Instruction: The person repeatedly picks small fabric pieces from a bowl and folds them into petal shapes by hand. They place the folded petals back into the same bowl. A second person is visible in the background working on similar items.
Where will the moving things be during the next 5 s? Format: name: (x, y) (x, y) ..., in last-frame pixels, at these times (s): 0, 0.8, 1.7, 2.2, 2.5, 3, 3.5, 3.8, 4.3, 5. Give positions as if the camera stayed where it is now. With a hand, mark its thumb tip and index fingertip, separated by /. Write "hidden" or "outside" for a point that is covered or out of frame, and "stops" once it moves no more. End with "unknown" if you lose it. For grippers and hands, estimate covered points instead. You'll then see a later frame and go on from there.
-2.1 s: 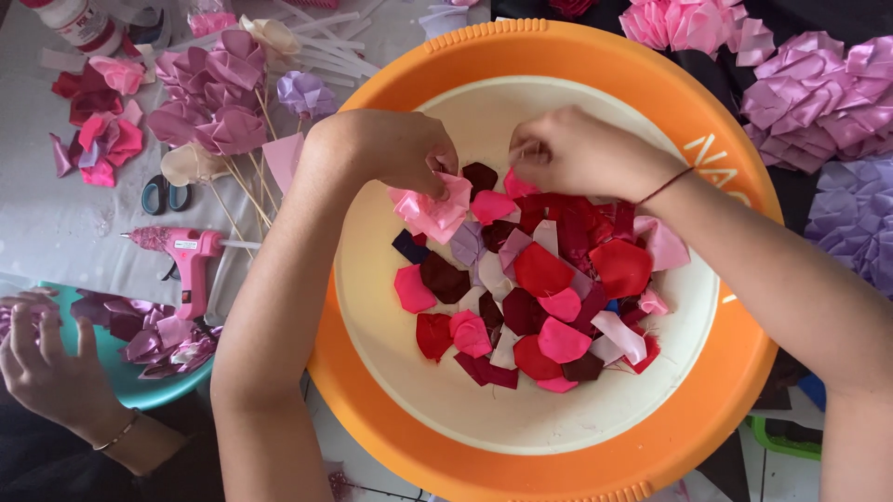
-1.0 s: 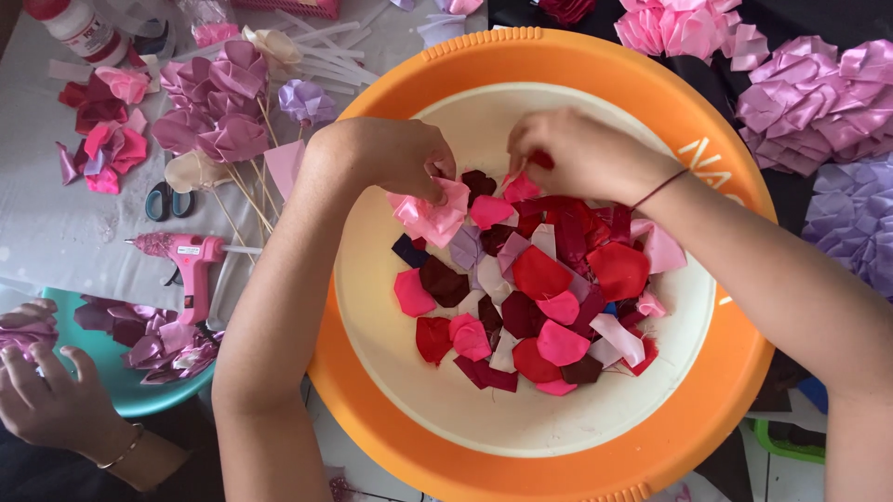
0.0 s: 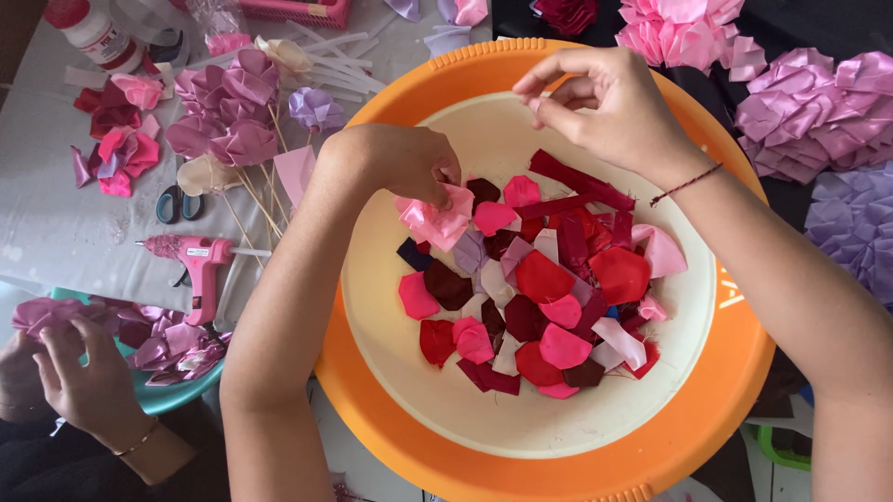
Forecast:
light pink satin petal bunch: (437, 218) (436, 220) (437, 223) (437, 221) (437, 221) (434, 219) (441, 209) (463, 184) (463, 188) (493, 120)
mauve satin petal bunch: hidden hidden (549, 276) (536, 232) (538, 206) stops
left hand: (434, 196)/(432, 191) (437, 208)/(448, 199) (441, 210)/(451, 202) (439, 206)/(447, 198) (436, 206)/(439, 196) (432, 199)/(425, 174) (437, 186)/(427, 181) (459, 160)/(441, 162) (458, 163)/(443, 168) (485, 109)/(477, 112)
right hand: (534, 106)/(521, 96) (571, 244)/(539, 213) (537, 269)/(517, 259) (521, 208)/(529, 212) (522, 178)/(515, 177) (552, 160)/(502, 177) (527, 192)/(489, 189) (530, 193)/(500, 185) (517, 187)/(513, 179) (506, 118)/(508, 121)

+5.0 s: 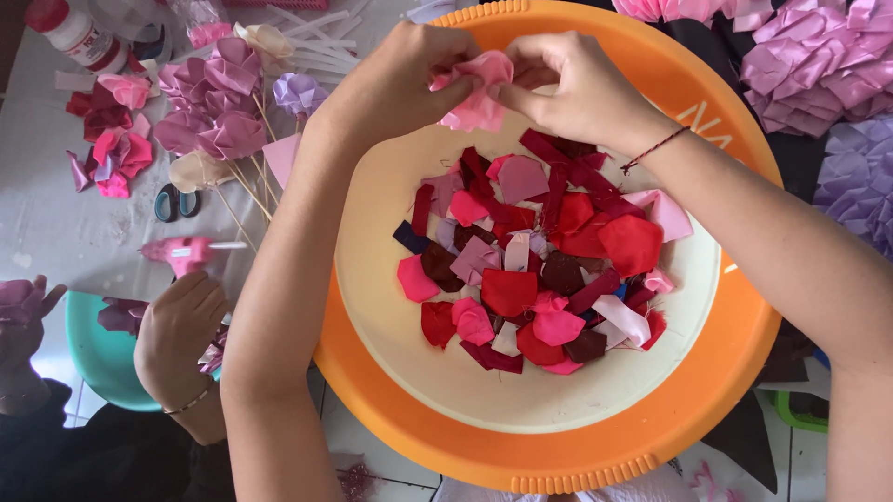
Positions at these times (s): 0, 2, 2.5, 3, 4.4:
light pink satin petal bunch: (476, 92) hidden hidden outside hidden
mauve satin petal bunch: (522, 179) (522, 179) (522, 179) (522, 179) (483, 153)
left hand: (467, 81)/(459, 85) (480, 106)/(492, 100) (471, 98)/(479, 95) (465, 113)/(474, 109) (457, 156)/(449, 151)
right hand: (490, 90)/(492, 92) outside unknown

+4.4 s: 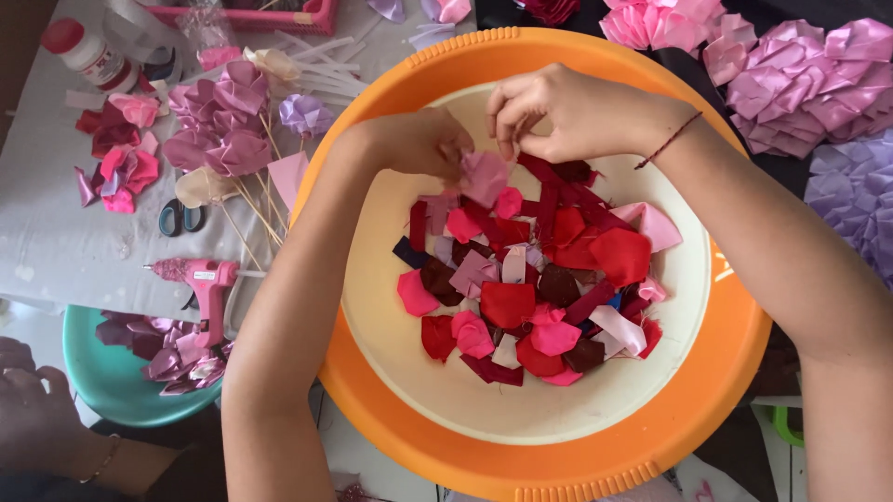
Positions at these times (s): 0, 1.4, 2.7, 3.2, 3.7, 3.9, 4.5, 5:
mauve satin petal bunch: (483, 177) (501, 95) (493, 96) (480, 115) (479, 117) (479, 116) (478, 118) (481, 125)
left hand: (458, 179)/(450, 174) (473, 101)/(458, 138) (483, 101)/(486, 122) (465, 124)/(463, 134) (466, 126)/(463, 138) (464, 126)/(456, 135) (458, 128)/(457, 138) (462, 140)/(471, 145)
right hand: (525, 139)/(516, 166) (500, 89)/(511, 72) (485, 84)/(515, 67) (461, 234)/(443, 216) (460, 214)/(445, 210) (468, 212)/(454, 205) (482, 158)/(495, 164) (505, 121)/(519, 137)

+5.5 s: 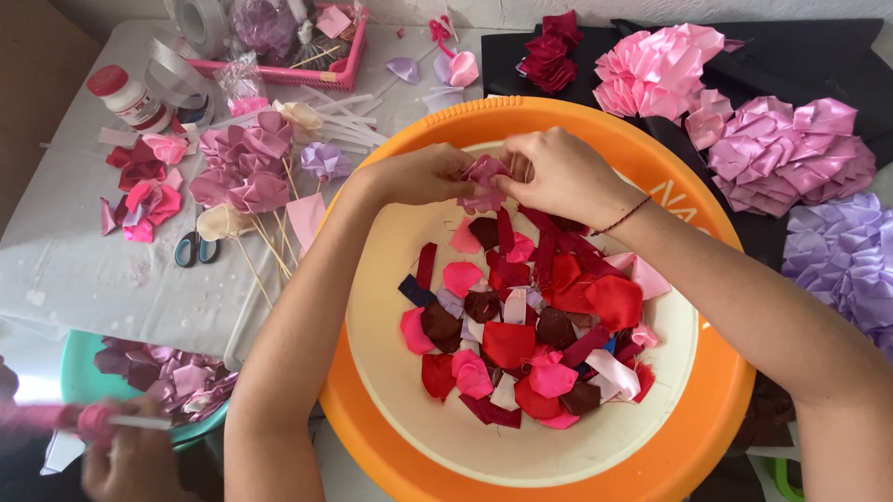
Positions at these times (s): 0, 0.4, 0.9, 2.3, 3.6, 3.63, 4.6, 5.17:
mauve satin petal bunch: (483, 183) (487, 186) (465, 219) (455, 222) stops
left hand: (480, 193)/(475, 200) (474, 188)/(469, 194) (458, 208)/(454, 220) (457, 215)/(450, 223) (453, 216)/(442, 223) (453, 216)/(443, 222) (449, 217)/(436, 220) (450, 219)/(435, 220)
right hand: (497, 180)/(511, 181) (499, 165)/(493, 161) (563, 301)/(542, 265) (509, 290)/(504, 281) (498, 343)/(450, 314) (501, 338)/(454, 311) (494, 280)/(486, 270) (486, 284)/(448, 289)

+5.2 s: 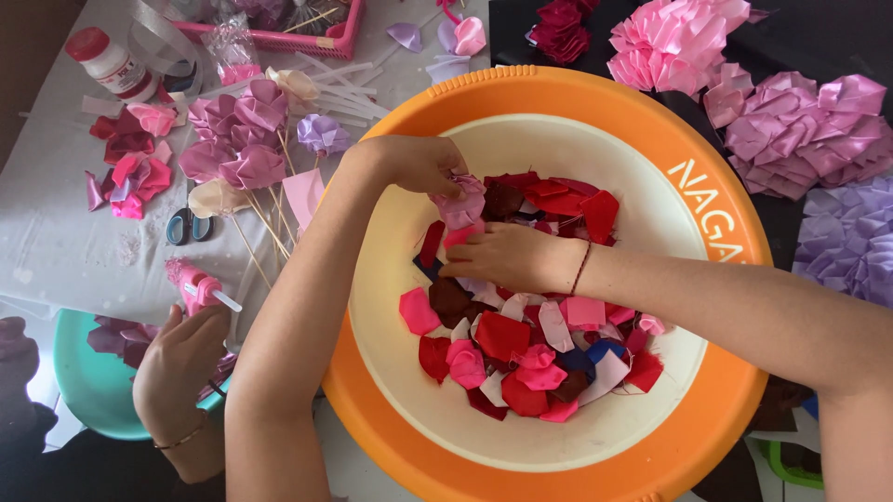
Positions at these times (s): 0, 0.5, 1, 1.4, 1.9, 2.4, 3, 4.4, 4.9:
mauve satin petal bunch: (462, 201) (462, 197) (462, 197) (467, 196) (485, 182) (546, 108) (820, 113) hidden hidden
lavender satin petal bunch: hidden (482, 255) (516, 207) (528, 218) (558, 258) stops
left hand: (455, 196)/(439, 197) (460, 194)/(439, 196) (457, 192)/(436, 190) (462, 190)/(456, 201) (478, 174)/(482, 165) (504, 131)/(517, 87) (509, 140)/(529, 85) (502, 174)/(520, 81) (492, 242)/(500, 234)
right hand: (491, 264)/(452, 269) (490, 271)/(494, 262) (520, 196)/(521, 197) (543, 206)/(530, 206) (510, 187)/(507, 170) (566, 107)/(559, 107) (819, 108)/(822, 119) (625, 193)/(616, 172) (567, 263)/(562, 246)

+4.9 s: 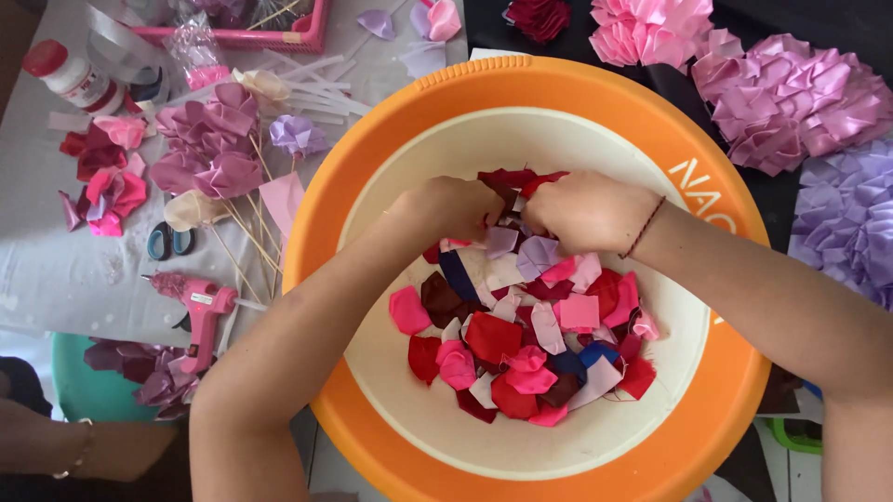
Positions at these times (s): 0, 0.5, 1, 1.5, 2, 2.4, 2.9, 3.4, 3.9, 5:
lavender satin petal bunch: (539, 257) (530, 227) (503, 197) (459, 207) (453, 220) (457, 213) (477, 198) (485, 145) (488, 144) (467, 181)
left hand: (480, 236)/(488, 227) (491, 224)/(495, 215) (487, 203)/(496, 199) (453, 203)/(458, 199) (444, 216)/(452, 215) (448, 206)/(455, 204) (463, 195)/(473, 205) (459, 138)/(479, 152) (495, 146)/(481, 154) (466, 175)/(457, 187)
right hand: (558, 253)/(552, 235) (552, 223)/(547, 220) (510, 195)/(512, 181) (525, 238)/(524, 222) (520, 248)/(522, 239) (529, 218)/(536, 213) (501, 191)/(500, 193) (511, 140)/(517, 144) (506, 144)/(516, 146) (549, 205)/(548, 212)

